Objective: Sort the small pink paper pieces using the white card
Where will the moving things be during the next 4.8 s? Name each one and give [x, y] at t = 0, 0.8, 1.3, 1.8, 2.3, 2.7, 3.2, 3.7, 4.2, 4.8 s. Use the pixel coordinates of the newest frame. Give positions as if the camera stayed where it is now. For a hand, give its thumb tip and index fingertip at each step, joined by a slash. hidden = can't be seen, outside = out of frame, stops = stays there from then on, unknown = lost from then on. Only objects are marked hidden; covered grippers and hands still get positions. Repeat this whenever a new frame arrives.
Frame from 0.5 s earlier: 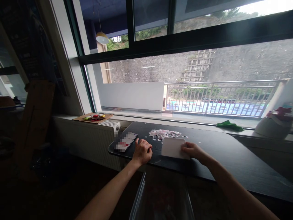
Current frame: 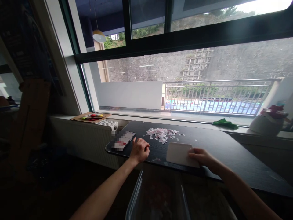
white card: [180, 154] [177, 156] [170, 152] [171, 154] [172, 155] [168, 132] [187, 151] [194, 155] [210, 163] [211, 165]
small batch of pink paper pieces: hidden hidden hidden hidden hidden [163, 138] [175, 156] stops
right hand: [187, 156]/[187, 155] [184, 157]/[183, 156] [177, 153]/[176, 151] [178, 155]/[176, 153] [181, 152]/[180, 152] [174, 134]/[172, 133] [196, 154]/[194, 152] [206, 156]/[202, 153] [223, 164]/[218, 162] [225, 166]/[221, 164]

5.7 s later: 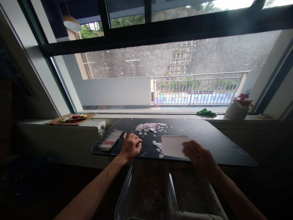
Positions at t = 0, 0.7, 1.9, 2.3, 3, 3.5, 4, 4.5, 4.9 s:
white card: [175, 146] [186, 147] [188, 145] [191, 148] [200, 146] [199, 151] [195, 145] [196, 151] [187, 150]
small batch of pink paper pieces: [158, 147] [158, 147] [166, 149] [168, 148] [160, 147] stops
left hand: [141, 145]/[144, 145] [157, 159]/[161, 156] [169, 160]/[169, 152] [174, 165]/[176, 154] [157, 147]/[158, 142] [153, 147]/[154, 143] stops
right hand: [185, 148]/[181, 147] [196, 148]/[194, 146] [197, 147]/[194, 145] [202, 150]/[202, 152] [210, 147]/[212, 151] [210, 152]/[207, 152] [204, 147]/[203, 148] [204, 153]/[202, 154] [194, 153]/[192, 154]

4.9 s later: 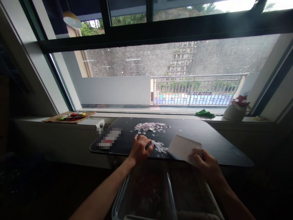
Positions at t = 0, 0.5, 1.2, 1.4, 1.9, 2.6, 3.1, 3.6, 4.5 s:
white card: [185, 150] [183, 151] [173, 150] [171, 147] [169, 150] [183, 144] [187, 146] [183, 151] [177, 141]
right hand: [191, 153]/[190, 153] [190, 154]/[189, 155] [181, 151]/[181, 152] [179, 149]/[179, 150] [180, 151]/[179, 152] [191, 147]/[191, 148] [195, 149]/[195, 151] [190, 153]/[190, 156] [184, 144]/[182, 144]

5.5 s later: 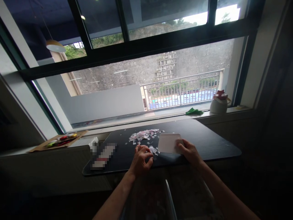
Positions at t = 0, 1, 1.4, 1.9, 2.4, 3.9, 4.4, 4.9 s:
left hand: [152, 158]/[154, 158] [152, 159]/[154, 158] [155, 160]/[157, 152] [157, 161]/[159, 151] [154, 162]/[155, 157] [147, 156]/[150, 156] [145, 155]/[149, 155] [144, 153]/[148, 154]
right hand: [177, 144]/[175, 143] [180, 144]/[178, 143] [180, 144]/[177, 143] [181, 144]/[179, 144] [183, 144]/[181, 144] [179, 144]/[177, 144] [173, 147]/[172, 146] [177, 146]/[175, 146]

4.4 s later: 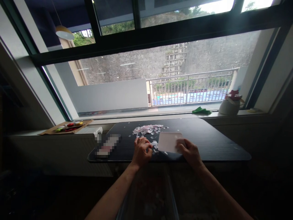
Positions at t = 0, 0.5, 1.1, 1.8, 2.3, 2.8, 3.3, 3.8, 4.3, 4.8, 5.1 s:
white card: [171, 142] [176, 142] [179, 141] [181, 140] [179, 143] [191, 144] [191, 150] [194, 151] [176, 148] [166, 148] [168, 148]
right hand: [179, 144]/[176, 143] [182, 144]/[180, 143] [187, 144]/[185, 143] [190, 141]/[188, 141] [189, 143]/[187, 143] [198, 147]/[198, 144] [200, 153]/[199, 148] [203, 153]/[202, 149] [183, 151]/[184, 149] [173, 150]/[174, 147] [175, 151]/[175, 148]

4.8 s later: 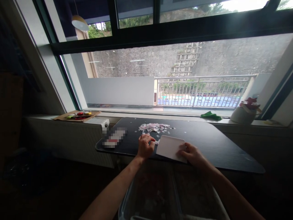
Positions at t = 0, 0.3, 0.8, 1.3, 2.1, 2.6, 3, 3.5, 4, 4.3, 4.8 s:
white card: [171, 148] [173, 149] [172, 149] [183, 143] [186, 147] [188, 148] [197, 149] [190, 152] [207, 147] [198, 150] [199, 150]
small batch of pink paper pieces: [156, 142] [156, 142] [156, 142] [156, 142] [168, 146] [166, 143] stops
left hand: [151, 142]/[155, 143] [152, 142]/[155, 143] [152, 142]/[156, 143] [154, 145]/[158, 145] [161, 153]/[165, 151] [160, 153]/[164, 150] [160, 153]/[164, 150] [159, 150]/[164, 149] [175, 156]/[183, 156] [164, 152]/[171, 151] [154, 143]/[157, 142]
right hand: [178, 151]/[179, 149] [180, 152]/[181, 149] [179, 153]/[180, 150] [191, 147]/[191, 145] [195, 151]/[195, 149] [198, 152]/[197, 150] [207, 152]/[207, 150] [203, 155]/[203, 153] [217, 151]/[218, 150] [209, 154]/[210, 154] [209, 152]/[209, 150]

